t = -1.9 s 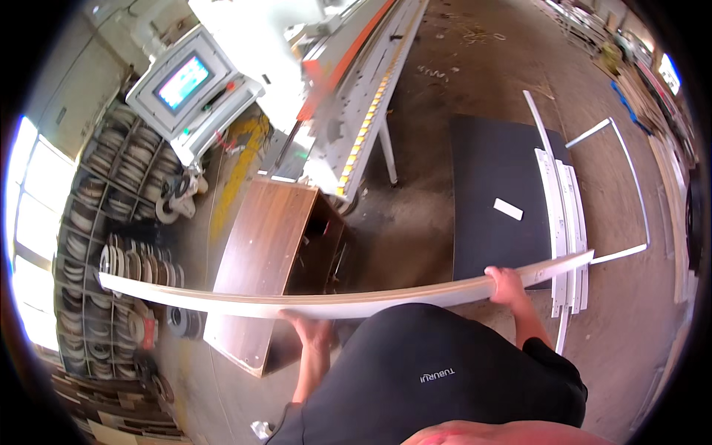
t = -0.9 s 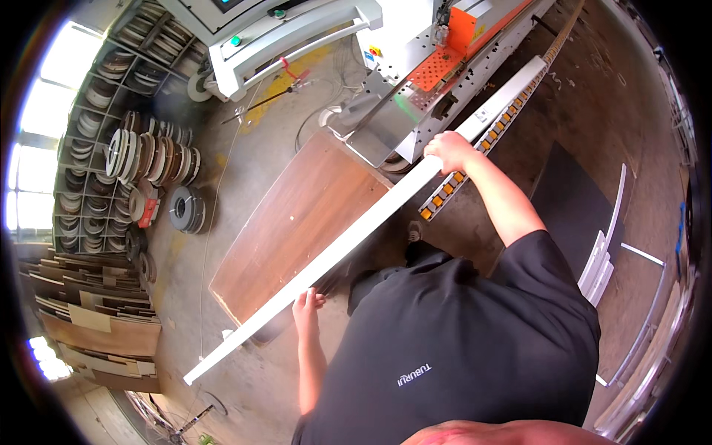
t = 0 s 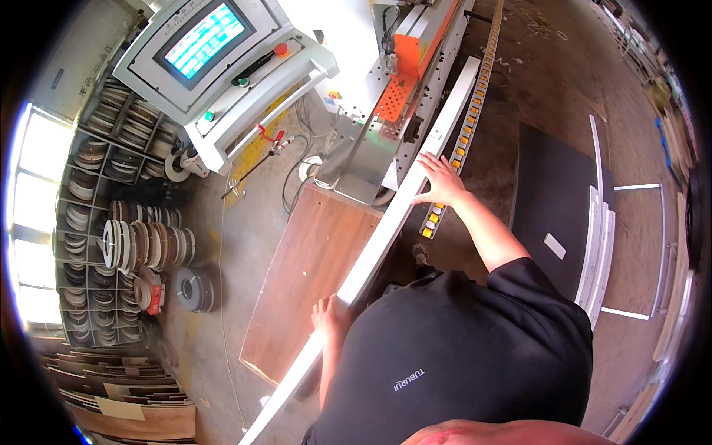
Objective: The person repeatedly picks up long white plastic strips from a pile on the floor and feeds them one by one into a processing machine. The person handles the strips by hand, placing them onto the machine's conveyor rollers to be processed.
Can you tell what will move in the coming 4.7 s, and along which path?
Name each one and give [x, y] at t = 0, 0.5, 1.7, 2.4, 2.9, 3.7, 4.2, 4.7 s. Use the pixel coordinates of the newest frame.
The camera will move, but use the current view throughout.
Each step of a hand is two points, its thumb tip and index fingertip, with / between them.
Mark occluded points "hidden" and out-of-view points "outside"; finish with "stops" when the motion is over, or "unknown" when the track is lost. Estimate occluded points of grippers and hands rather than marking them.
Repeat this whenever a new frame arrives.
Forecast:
long white strip: [373, 251] [321, 271] [306, 270] [315, 220] [314, 181] [326, 176] [307, 203] [316, 187]
long white strip: [373, 251] [381, 197] stops
left hand: [349, 310]/[335, 296] [288, 355]/[274, 343] [322, 257]/[310, 244] [335, 193]/[311, 173] [326, 184]/[298, 173] [336, 179]/[308, 164] [332, 168]/[303, 159] [338, 165]/[313, 154]
right hand: [415, 202]/[419, 160] [368, 211]/[372, 182] [410, 321]/[413, 315] [499, 266]/[499, 269] [503, 273]/[501, 271] [507, 222]/[511, 203] [495, 209]/[499, 198] [480, 217]/[480, 211]

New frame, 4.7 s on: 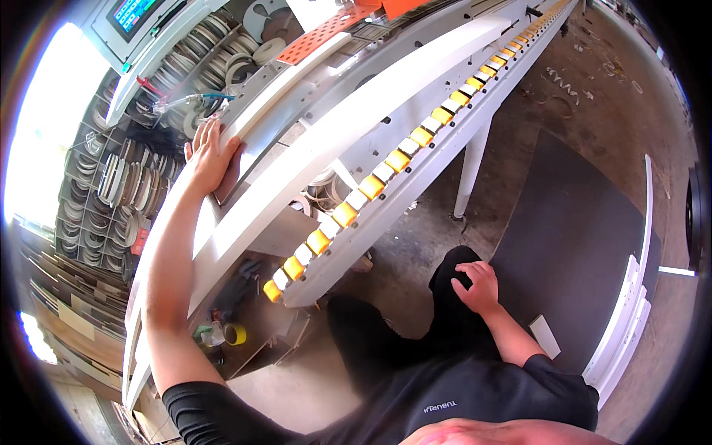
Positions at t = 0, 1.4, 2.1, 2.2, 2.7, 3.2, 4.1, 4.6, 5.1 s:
long white strip: [200, 161] [176, 187] [189, 174] [192, 170] [198, 167] [196, 165] [226, 142] [236, 132] [220, 143]
left hand: [235, 140]/[216, 121] [231, 146]/[203, 135] [231, 145]/[205, 133] [233, 143]/[207, 132] [232, 144]/[207, 133] [229, 144]/[205, 135] [225, 144]/[204, 128] [226, 144]/[204, 129] [231, 146]/[208, 134]
right hand: [455, 282]/[459, 271] [469, 271]/[472, 262] [449, 279]/[459, 251] [448, 279]/[459, 252] [447, 269]/[456, 247] [448, 254]/[456, 242] [490, 294]/[496, 301] [493, 297]/[497, 299] [482, 295]/[483, 297]

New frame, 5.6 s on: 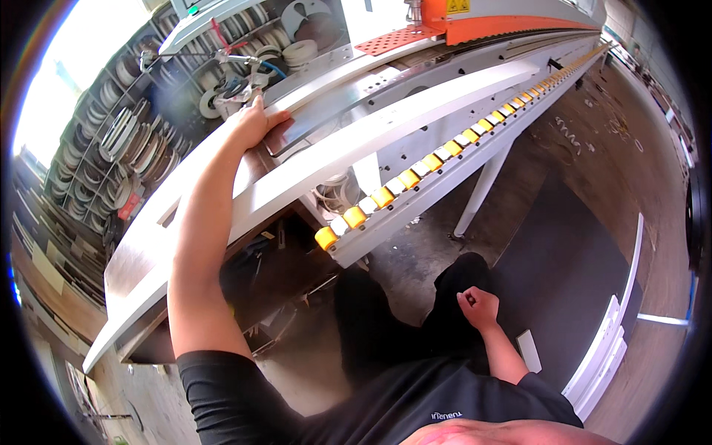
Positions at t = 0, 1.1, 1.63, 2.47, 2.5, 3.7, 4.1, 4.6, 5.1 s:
long white strip: [291, 100] [323, 85] [400, 57] [400, 57] [400, 57] hidden hidden hidden hidden
long white strip: [287, 180] [287, 180] [287, 180] [291, 164] [290, 166] [228, 143] [261, 117] [256, 119] [258, 110]
left hand: [284, 112]/[258, 102] [285, 112]/[256, 98] [276, 109]/[256, 99] [337, 163]/[337, 132] [334, 163]/[336, 133] [248, 145]/[234, 144] [315, 97]/[300, 73] [304, 97]/[288, 80] [303, 100]/[289, 82]

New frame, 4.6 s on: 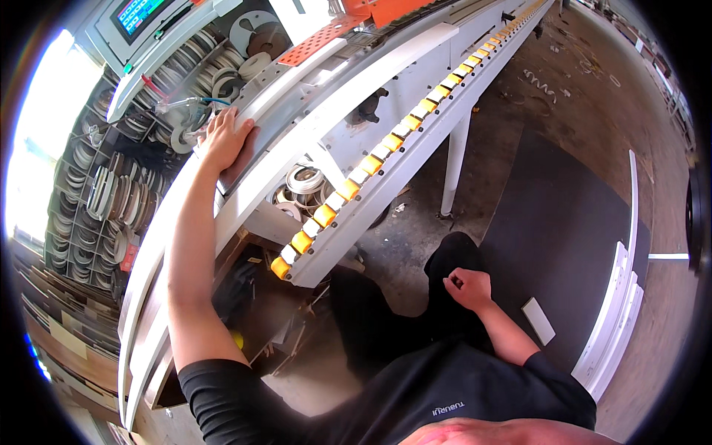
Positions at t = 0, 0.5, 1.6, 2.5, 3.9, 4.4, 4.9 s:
long white strip: [211, 156] [210, 147] [216, 141] [213, 145] [241, 112] [213, 144] [212, 152]
left hand: [249, 123]/[232, 109] [249, 125]/[233, 110] [240, 127]/[228, 110] [238, 130]/[227, 111] [285, 87]/[263, 76] [242, 129]/[221, 113] [238, 140]/[208, 134]

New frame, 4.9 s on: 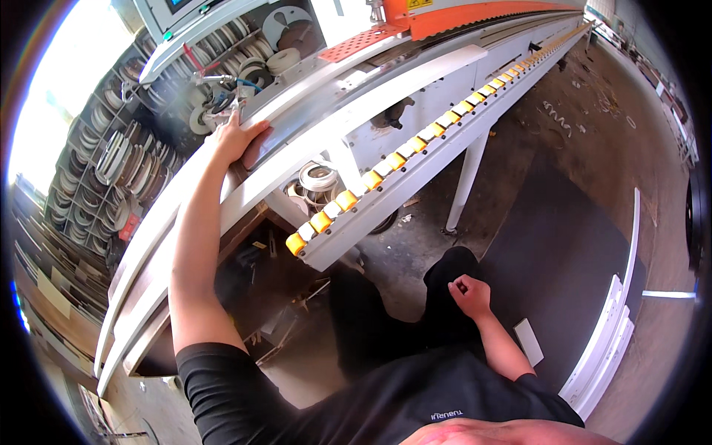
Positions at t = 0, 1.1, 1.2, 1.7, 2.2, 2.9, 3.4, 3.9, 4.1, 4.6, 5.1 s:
long white strip: [236, 131] [234, 134] [243, 126] [244, 125] [250, 122] [255, 119] [258, 116] [261, 113] [265, 110] [282, 99] [300, 90]
left hand: [266, 123]/[236, 113] [243, 132]/[229, 115] [248, 128]/[233, 112] [243, 125]/[228, 112] [245, 125]/[231, 112] [253, 124]/[237, 112] [254, 123]/[238, 110] [249, 121]/[239, 112] [248, 117]/[241, 111] [262, 122]/[239, 112] [255, 123]/[240, 112]

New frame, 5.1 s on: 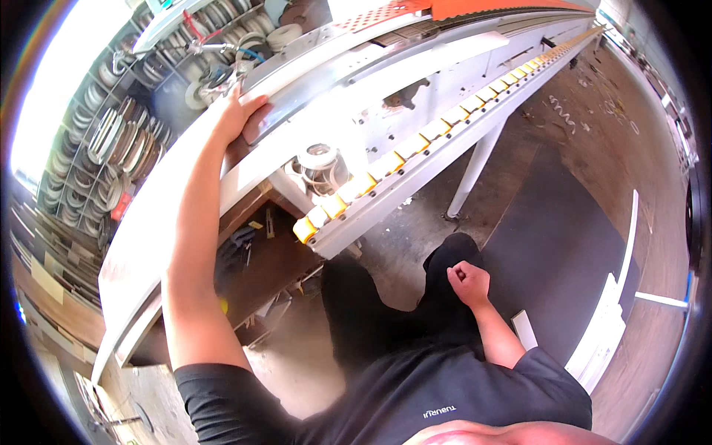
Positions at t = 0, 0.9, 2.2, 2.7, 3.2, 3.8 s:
long white strip: [306, 62] [364, 35] hidden hidden hidden hidden
long white strip: [265, 161] [265, 161] [228, 148] [203, 141] [223, 119] [225, 114]
left hand: [255, 96]/[240, 84] [249, 95]/[237, 85] [223, 173]/[211, 159] [205, 157]/[191, 134] [268, 93]/[248, 76] [266, 90]/[249, 73]

